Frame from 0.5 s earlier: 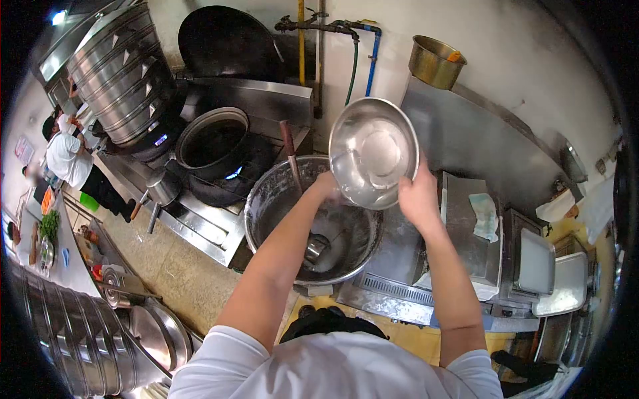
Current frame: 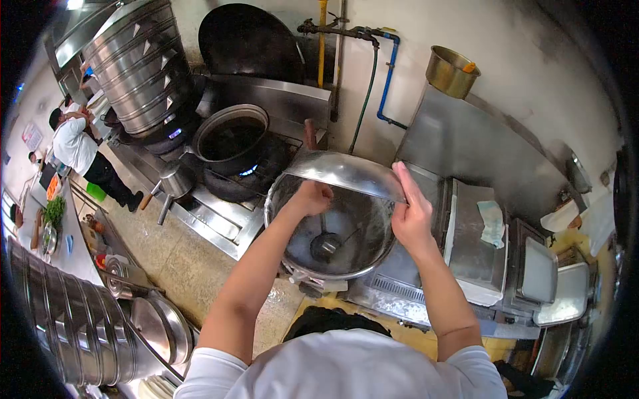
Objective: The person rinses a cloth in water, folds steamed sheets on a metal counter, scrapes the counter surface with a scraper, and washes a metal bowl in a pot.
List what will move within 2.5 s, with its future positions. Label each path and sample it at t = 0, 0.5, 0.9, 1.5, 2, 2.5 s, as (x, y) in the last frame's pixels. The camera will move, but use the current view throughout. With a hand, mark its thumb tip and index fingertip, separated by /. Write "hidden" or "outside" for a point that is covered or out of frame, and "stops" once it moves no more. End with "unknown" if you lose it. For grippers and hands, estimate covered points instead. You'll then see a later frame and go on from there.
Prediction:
stainless steel bowl: (346, 176) (400, 180) (393, 247) (391, 340) outside outside
left hand: (330, 198)/(329, 198) (328, 213)/(326, 203) (367, 265)/(357, 255) (382, 368)/(378, 360) outside outside
right hand: (407, 197)/(403, 164) (419, 224)/(427, 208) (420, 281)/(423, 264) (417, 358)/(407, 356) outside outside

